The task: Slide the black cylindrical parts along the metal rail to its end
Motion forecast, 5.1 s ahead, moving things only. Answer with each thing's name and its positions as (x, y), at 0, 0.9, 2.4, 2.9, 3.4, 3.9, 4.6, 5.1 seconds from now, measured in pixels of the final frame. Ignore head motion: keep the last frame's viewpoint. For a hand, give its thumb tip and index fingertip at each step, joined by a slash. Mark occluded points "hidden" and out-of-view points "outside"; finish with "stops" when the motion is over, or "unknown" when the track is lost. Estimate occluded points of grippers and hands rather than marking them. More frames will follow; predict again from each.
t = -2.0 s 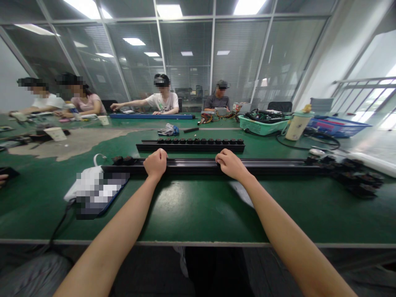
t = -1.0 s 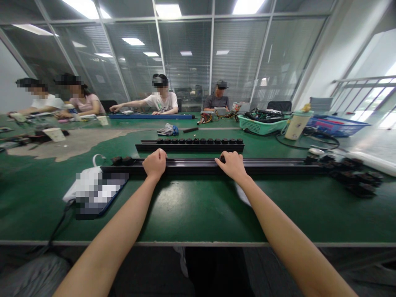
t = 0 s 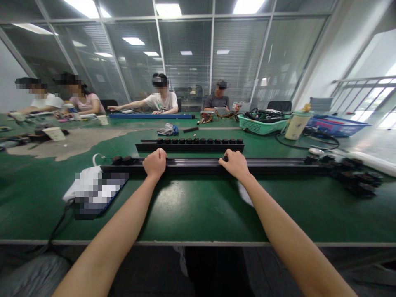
black cylindrical part: (226, 158) (228, 158) (235, 158) (238, 158) (241, 158) (241, 158) stops
right hand: (222, 159)/(225, 158) (225, 158)/(229, 158) (230, 158)/(235, 157) (232, 157)/(238, 157) (236, 156)/(243, 156) (238, 156)/(245, 156) (236, 159)/(241, 158) (239, 160)/(241, 160)

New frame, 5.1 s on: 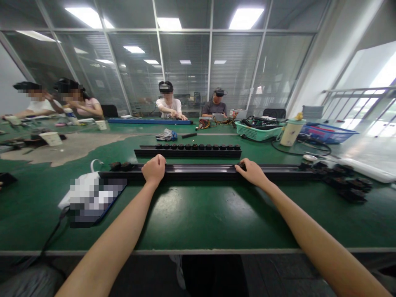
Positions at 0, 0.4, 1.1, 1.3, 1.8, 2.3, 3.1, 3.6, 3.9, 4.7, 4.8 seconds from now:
black cylindrical part: (242, 165) (243, 166) (244, 166) (246, 166) (247, 166) (248, 166) (250, 165) stops
right hand: (236, 166)/(239, 167) (238, 167)/(240, 166) (239, 166)/(240, 164) (240, 166)/(242, 164) (242, 165)/(244, 165) (244, 165)/(246, 165) (245, 165)/(248, 165) stops

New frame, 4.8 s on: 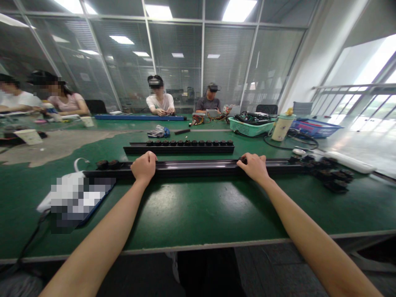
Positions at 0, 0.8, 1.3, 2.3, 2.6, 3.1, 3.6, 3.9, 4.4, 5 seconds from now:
black cylindrical part: (244, 160) (246, 160) (247, 160) (253, 159) (255, 159) (257, 159) (259, 159) (260, 158) (262, 159) (265, 159)
right hand: (239, 161)/(242, 161) (241, 160)/(244, 161) (242, 160)/(245, 161) (248, 159)/(252, 161) (250, 159)/(253, 161) (252, 159)/(256, 161) (255, 159)/(258, 161) (256, 159)/(259, 161) (258, 159)/(261, 161) (261, 159)/(264, 161)

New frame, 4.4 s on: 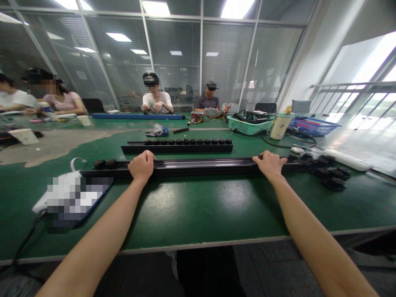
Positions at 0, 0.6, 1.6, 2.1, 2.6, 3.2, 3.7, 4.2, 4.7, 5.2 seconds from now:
black cylindrical part: (260, 158) (263, 157) (265, 158) (266, 158) (269, 158) (274, 158) (274, 158) (278, 158) (283, 157) (288, 157)
right hand: (256, 157)/(260, 159) (259, 157)/(263, 159) (261, 157)/(267, 159) (261, 156)/(266, 159) (263, 156)/(269, 159) (268, 155)/(275, 158) (269, 156)/(278, 156) (272, 160)/(276, 157) (277, 158)/(279, 158) (282, 157)/(284, 157)

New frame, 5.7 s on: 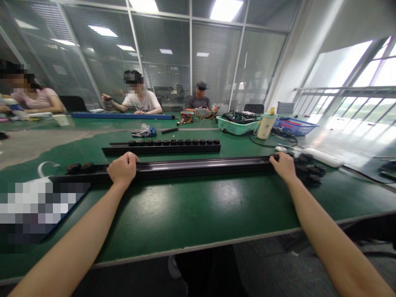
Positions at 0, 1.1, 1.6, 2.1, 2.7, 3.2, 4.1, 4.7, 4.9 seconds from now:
black cylindrical part: (276, 157) (287, 158) (296, 160) (290, 158) hidden hidden hidden hidden hidden
black cylindrical part: hidden hidden hidden hidden hidden (129, 168) (146, 168) (165, 166) (170, 166)
left hand: (131, 156)/(136, 161) (131, 156)/(135, 161) (131, 156)/(135, 161) (129, 157)/(135, 163) (125, 157)/(131, 162) (110, 157)/(123, 158) (91, 163)/(84, 164) (121, 158)/(120, 164) (130, 155)/(132, 162)
right hand: (271, 157)/(272, 156) (279, 156)/(284, 156) (288, 159)/(291, 157) (285, 162)/(282, 155) (155, 174)/(151, 166) (123, 171)/(126, 165) (141, 170)/(144, 168) (163, 169)/(162, 165) (167, 168)/(166, 165)

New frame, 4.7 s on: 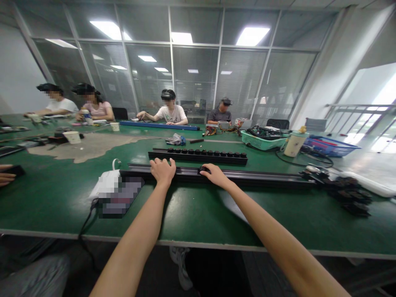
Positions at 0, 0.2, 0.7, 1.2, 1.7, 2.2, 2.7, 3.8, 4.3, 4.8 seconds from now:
black cylindrical part: (203, 170) (207, 170) (218, 171) (227, 171) (233, 171) (233, 171) (238, 170) (252, 171) (262, 171) (267, 171)
left hand: (172, 159)/(169, 164) (180, 158)/(178, 164) (193, 163)/(193, 168) (197, 164)/(196, 168) stops
right hand: (201, 172)/(200, 169) (205, 172)/(203, 169) (216, 173)/(214, 169) (225, 173)/(222, 169) (233, 173)/(229, 170) (233, 173)/(230, 169) (237, 173)/(234, 170) (248, 172)/(250, 172) (256, 172)/(259, 172) (262, 172)/(265, 172)

